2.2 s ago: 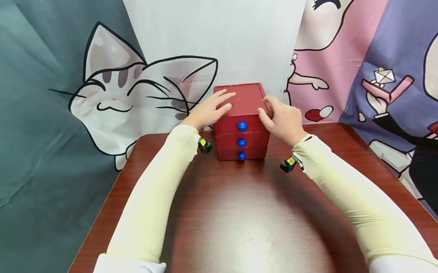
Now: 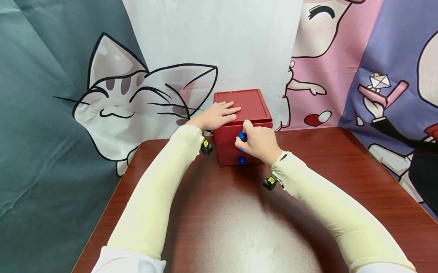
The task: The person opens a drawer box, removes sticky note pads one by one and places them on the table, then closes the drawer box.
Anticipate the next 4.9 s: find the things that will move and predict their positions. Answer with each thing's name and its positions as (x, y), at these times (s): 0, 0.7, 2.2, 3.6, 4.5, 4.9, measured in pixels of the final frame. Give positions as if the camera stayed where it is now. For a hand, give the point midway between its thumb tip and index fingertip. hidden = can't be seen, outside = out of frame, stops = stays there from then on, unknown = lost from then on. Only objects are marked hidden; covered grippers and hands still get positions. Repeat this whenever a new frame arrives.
red top drawer with blue knob: (242, 133) (235, 134) (235, 135) (236, 138) (240, 141) (240, 142)
right hand: (243, 135) (240, 138) (239, 142) (238, 146) (241, 149) (242, 148)

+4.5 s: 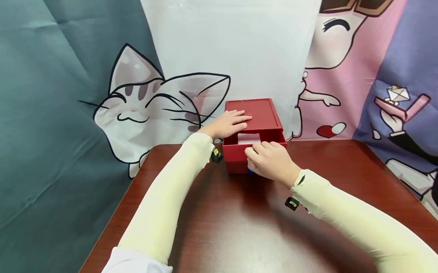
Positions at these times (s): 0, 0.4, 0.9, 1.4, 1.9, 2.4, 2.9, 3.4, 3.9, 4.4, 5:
right hand: (251, 156) (252, 155) (252, 156) (252, 157) (252, 158) (252, 159) (252, 160) (253, 162) (253, 163) (252, 164) (255, 136)

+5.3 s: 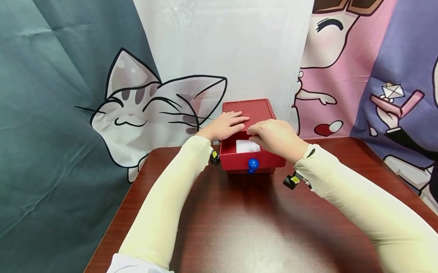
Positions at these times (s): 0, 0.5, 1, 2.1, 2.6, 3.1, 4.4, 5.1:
white sticky note pad: (247, 146) (247, 146) (244, 147) (240, 144) (240, 141) (241, 141) (261, 120) (277, 111)
right hand: (249, 137) (247, 149) (250, 150) (248, 150) (252, 143) (252, 140) (274, 114) (290, 105)

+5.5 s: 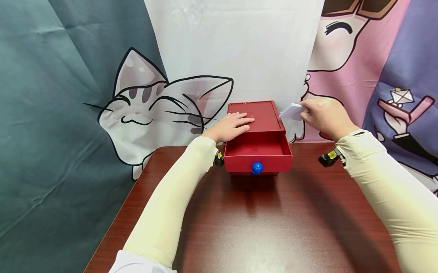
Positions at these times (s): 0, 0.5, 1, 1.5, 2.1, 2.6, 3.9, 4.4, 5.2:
white sticky note pad: (292, 112) (295, 117) (295, 126) (295, 135) (294, 143) (294, 148) (295, 162) (294, 168) (295, 171)
right hand: (306, 109) (308, 115) (307, 126) (304, 136) (303, 144) (299, 148) (300, 165) (302, 174) (302, 180)

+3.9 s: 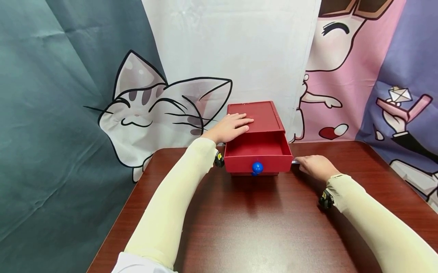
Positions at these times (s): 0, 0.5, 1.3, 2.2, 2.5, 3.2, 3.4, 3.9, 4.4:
white sticky note pad: (295, 162) (294, 168) (294, 171) (296, 165) (302, 166) stops
right hand: (300, 164) (301, 173) (302, 180) (298, 170) (295, 152) (283, 149) (283, 148) (281, 147) (280, 144)

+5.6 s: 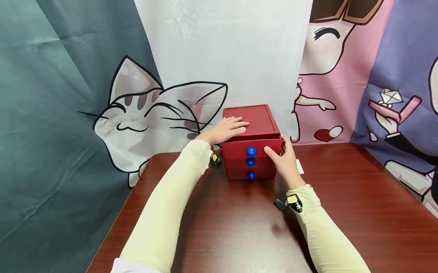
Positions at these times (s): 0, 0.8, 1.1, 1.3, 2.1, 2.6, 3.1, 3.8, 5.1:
red middle drawer with blue knob: (250, 162) (250, 162) (250, 162) (250, 162) (250, 162) (250, 162) (253, 161) (254, 169) (255, 172)
right hand: (273, 140) (271, 139) (271, 140) (271, 140) (271, 145) (251, 160) (251, 162) (252, 168) (253, 175)

